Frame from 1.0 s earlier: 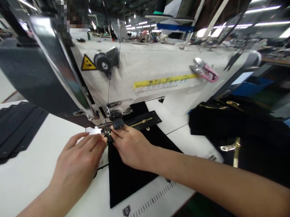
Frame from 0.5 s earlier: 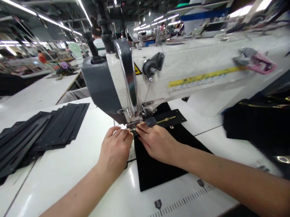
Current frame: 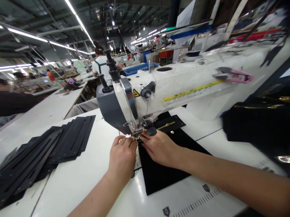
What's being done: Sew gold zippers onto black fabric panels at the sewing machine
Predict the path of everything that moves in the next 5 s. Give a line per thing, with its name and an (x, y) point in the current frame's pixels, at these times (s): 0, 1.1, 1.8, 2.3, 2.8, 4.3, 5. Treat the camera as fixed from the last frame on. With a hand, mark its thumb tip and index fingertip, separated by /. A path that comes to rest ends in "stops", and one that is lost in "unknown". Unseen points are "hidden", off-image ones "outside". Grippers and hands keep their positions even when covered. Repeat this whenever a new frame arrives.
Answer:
black fabric panel with gold zipper: (165, 157) (154, 193) (170, 183) (172, 178) (170, 174) (168, 176) (165, 169)
left hand: (133, 144)/(137, 145) (134, 179)/(143, 173) (149, 151)/(150, 153) (138, 199)/(149, 194) (138, 164)/(144, 158) (139, 160)/(145, 152) (136, 156)/(143, 147)
right hand: (144, 144)/(137, 141) (190, 188)/(175, 185) outside/(118, 210) (163, 128)/(161, 134) (165, 127)/(159, 127) (147, 154)/(142, 145) (148, 156)/(142, 151)

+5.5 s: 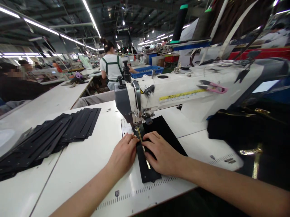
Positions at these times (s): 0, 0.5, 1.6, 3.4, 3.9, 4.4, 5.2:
black fabric panel with gold zipper: (156, 148) (157, 146) (157, 142) (151, 131) (150, 131) (152, 127) (151, 124)
left hand: (134, 146)/(140, 142) (138, 162)/(145, 156) (142, 154)/(143, 149) (135, 138)/(139, 139) (135, 138)/(141, 136) (135, 144)/(140, 142) (134, 136)/(139, 134)
right hand: (146, 151)/(142, 149) (154, 173)/(146, 162) (148, 145)/(141, 137) (141, 130)/(140, 130) (141, 125)/(142, 127) (144, 141)/(140, 135) (142, 133)/(138, 130)

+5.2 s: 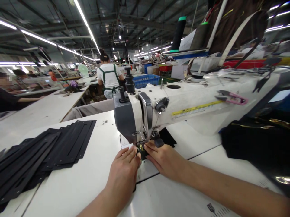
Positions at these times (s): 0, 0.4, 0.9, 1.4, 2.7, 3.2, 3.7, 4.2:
black fabric panel with gold zipper: (159, 142) (158, 139) (160, 138) (156, 137) (158, 155) (174, 167) (180, 171) (173, 171)
left hand: (139, 160)/(144, 156) (139, 155)/(142, 154) (138, 154)/(141, 153) (135, 153)/(139, 152) (126, 165)/(131, 174) (186, 192)/(189, 174) (139, 170)/(141, 160) (137, 160)/(142, 157)
right hand: (148, 154)/(143, 150) (147, 152)/(143, 151) (148, 151)/(143, 149) (152, 149)/(150, 143) unknown

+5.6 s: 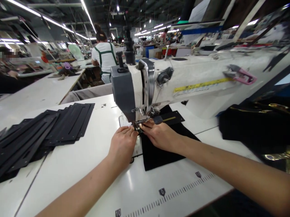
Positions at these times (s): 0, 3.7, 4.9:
black fabric panel with gold zipper: hidden (241, 188) outside
left hand: (135, 135)/(139, 135) (130, 196)/(134, 173) outside/(169, 161)
right hand: (146, 131)/(141, 129) outside unknown

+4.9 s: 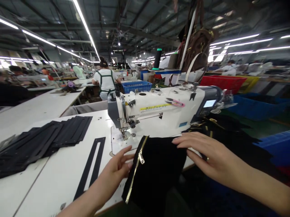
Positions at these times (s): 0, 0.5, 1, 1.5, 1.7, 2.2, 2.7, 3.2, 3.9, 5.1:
black fabric panel with gold zipper: (156, 166) (155, 178) (158, 179) (163, 158) (146, 165) (152, 158) (147, 156) (148, 157) (145, 161) (148, 152)
black slotted zipper facing strip: (92, 166) (92, 166) (92, 166) (92, 166) (92, 166) (92, 166) (92, 166) (94, 170) (92, 176) (128, 155)
left hand: (138, 161)/(136, 148) (157, 163)/(156, 167) (153, 159)/(149, 166) (128, 142)/(130, 141) (119, 156)/(125, 154) (139, 177)/(131, 144) (138, 172)/(132, 145) outside/(101, 170) (87, 171)/(101, 160) (121, 157)/(130, 148)
right hand: (186, 148)/(175, 148) (150, 130)/(143, 130) unknown

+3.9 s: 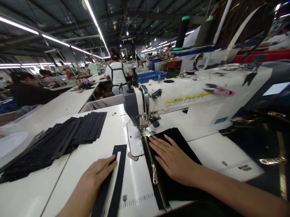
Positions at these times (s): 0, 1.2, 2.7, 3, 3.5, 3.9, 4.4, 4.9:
black fabric panel with gold zipper: (174, 169) (176, 157) (179, 168) (175, 156) (171, 155) (172, 156) (170, 149) (174, 149)
black slotted zipper facing strip: (111, 181) (149, 158) (157, 171) (154, 163) (154, 158) (154, 159) (151, 156) (152, 154)
left hand: (106, 175)/(119, 163) (142, 160)/(152, 150) (147, 157)/(150, 150) (143, 148)/(148, 142) (144, 147)/(148, 142) (144, 146)/(148, 141) (140, 144)/(147, 139) (142, 152)/(148, 149)
right hand: (157, 157)/(148, 144) (160, 161)/(152, 142) (161, 159)/(147, 145) (156, 149)/(145, 138) (158, 150)/(146, 140) (156, 149)/(145, 138) (156, 161)/(146, 150) (162, 181)/(153, 178)

